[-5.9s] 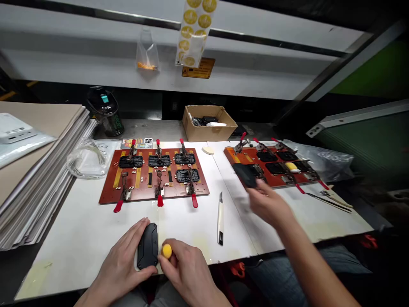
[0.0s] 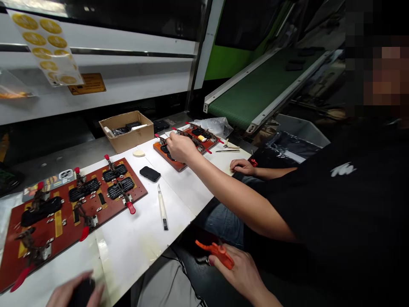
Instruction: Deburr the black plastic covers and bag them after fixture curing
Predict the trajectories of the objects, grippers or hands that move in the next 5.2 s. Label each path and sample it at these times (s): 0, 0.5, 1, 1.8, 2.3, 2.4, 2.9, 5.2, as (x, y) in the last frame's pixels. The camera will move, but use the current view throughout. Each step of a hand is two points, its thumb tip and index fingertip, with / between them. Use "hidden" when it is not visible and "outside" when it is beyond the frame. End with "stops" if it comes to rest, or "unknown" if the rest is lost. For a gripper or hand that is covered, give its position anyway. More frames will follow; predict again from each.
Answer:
black plastic cover: hidden (77, 286) (69, 285) (32, 299) (32, 299) (32, 299) hidden hidden

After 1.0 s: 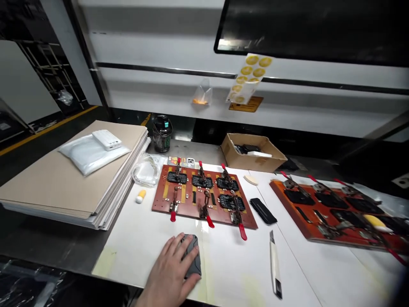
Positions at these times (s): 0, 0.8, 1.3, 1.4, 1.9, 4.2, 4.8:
black plastic cover: (192, 256) (181, 244) (181, 244) (181, 244) hidden outside hidden
small clear plastic bag: hidden (145, 169) (141, 171) (137, 172) (157, 247) outside hidden
left hand: (195, 275)/(200, 248) (179, 251)/(183, 253) (167, 239)/(173, 235) (154, 228)/(159, 224) (156, 238)/(147, 235) outside unknown
right hand: (225, 263)/(228, 268) (146, 174)/(150, 170) (142, 174)/(146, 172) (140, 173)/(144, 173) (168, 244)/(172, 250) unknown

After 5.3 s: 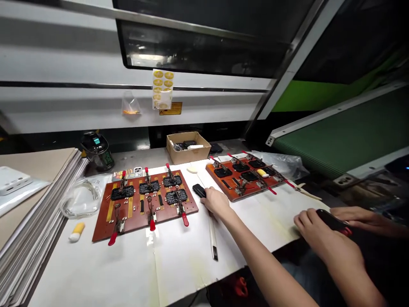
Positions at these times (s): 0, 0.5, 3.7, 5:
black plastic cover: (200, 191) (152, 188) (149, 204) (149, 204)
right hand: (203, 195)/(207, 194) (158, 183)/(160, 182) (165, 163)/(166, 164) (180, 157)/(181, 159)

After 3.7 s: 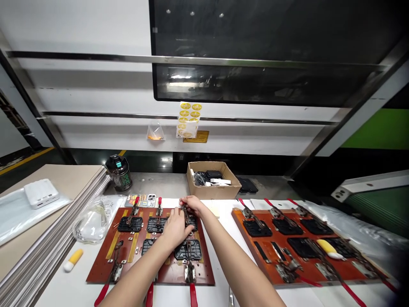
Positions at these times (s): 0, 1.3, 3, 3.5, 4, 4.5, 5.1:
black plastic cover: (189, 223) (188, 222) hidden hidden outside outside outside
white-handled deburring knife: (231, 298) (231, 298) outside outside outside outside outside
right hand: (179, 197)/(181, 198) (196, 200)/(196, 201) (240, 305)/outside outside outside outside outside

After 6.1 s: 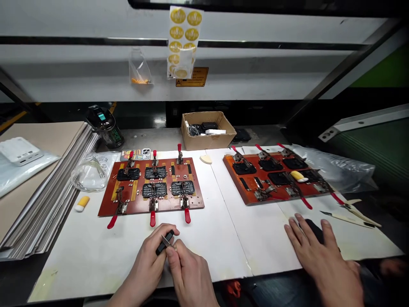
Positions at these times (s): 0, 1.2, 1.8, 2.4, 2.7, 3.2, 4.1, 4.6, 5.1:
black plastic cover: (165, 242) (168, 242) (168, 244) (165, 240) (164, 241) (169, 236) (175, 240) (169, 240) (166, 240)
white-handled deburring knife: (169, 246) (168, 256) (197, 239) (169, 249) (176, 236) (195, 244) (171, 248) (167, 251) (168, 246)
left hand: (172, 241)/(178, 233) (176, 244)/(182, 233) (179, 243)/(184, 231) (171, 239)/(179, 226) (172, 239)/(179, 228) (169, 229)/(169, 221) (181, 242)/(189, 232) (174, 242)/(183, 233) (174, 242)/(180, 233)
right hand: (169, 248)/(169, 259) (165, 259)/(169, 267) (189, 237)/(188, 245) (171, 251)/(172, 263) (179, 238)/(179, 254) (182, 235)/(182, 230) (172, 252)/(170, 257) (167, 253)/(167, 264) (172, 250)/(172, 265)

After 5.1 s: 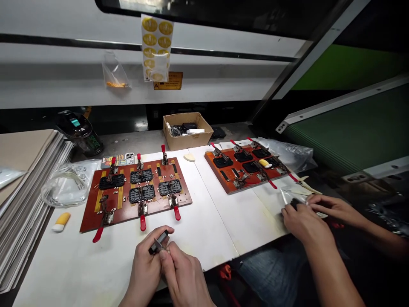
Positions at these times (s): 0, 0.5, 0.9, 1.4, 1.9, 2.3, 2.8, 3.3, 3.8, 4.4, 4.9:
black plastic cover: (158, 242) (167, 246) (168, 244) (169, 248) (150, 256) (137, 263) (137, 263) (151, 259) stops
yellow and white rubbing tool: (61, 223) (61, 223) (61, 223) (61, 223) (61, 223) (59, 222) (144, 281) (159, 251) (153, 264) (151, 255) (157, 257)
white-handled deburring knife: (162, 247) (190, 239) (200, 231) (192, 252) (211, 218) (205, 221) stops
left hand: (167, 242)/(172, 232) (169, 244)/(178, 231) (176, 240)/(181, 231) (150, 250)/(157, 229) unknown
right hand: (165, 250)/(167, 266) (180, 236)/(182, 237) (189, 220)/(186, 232) (177, 245)/(178, 260) (207, 217)/(207, 214) (205, 214)/(208, 211) (142, 280)/(139, 277) (157, 257)/(155, 247) (161, 271)/(154, 263) (155, 251)/(151, 248) (157, 264)/(156, 260)

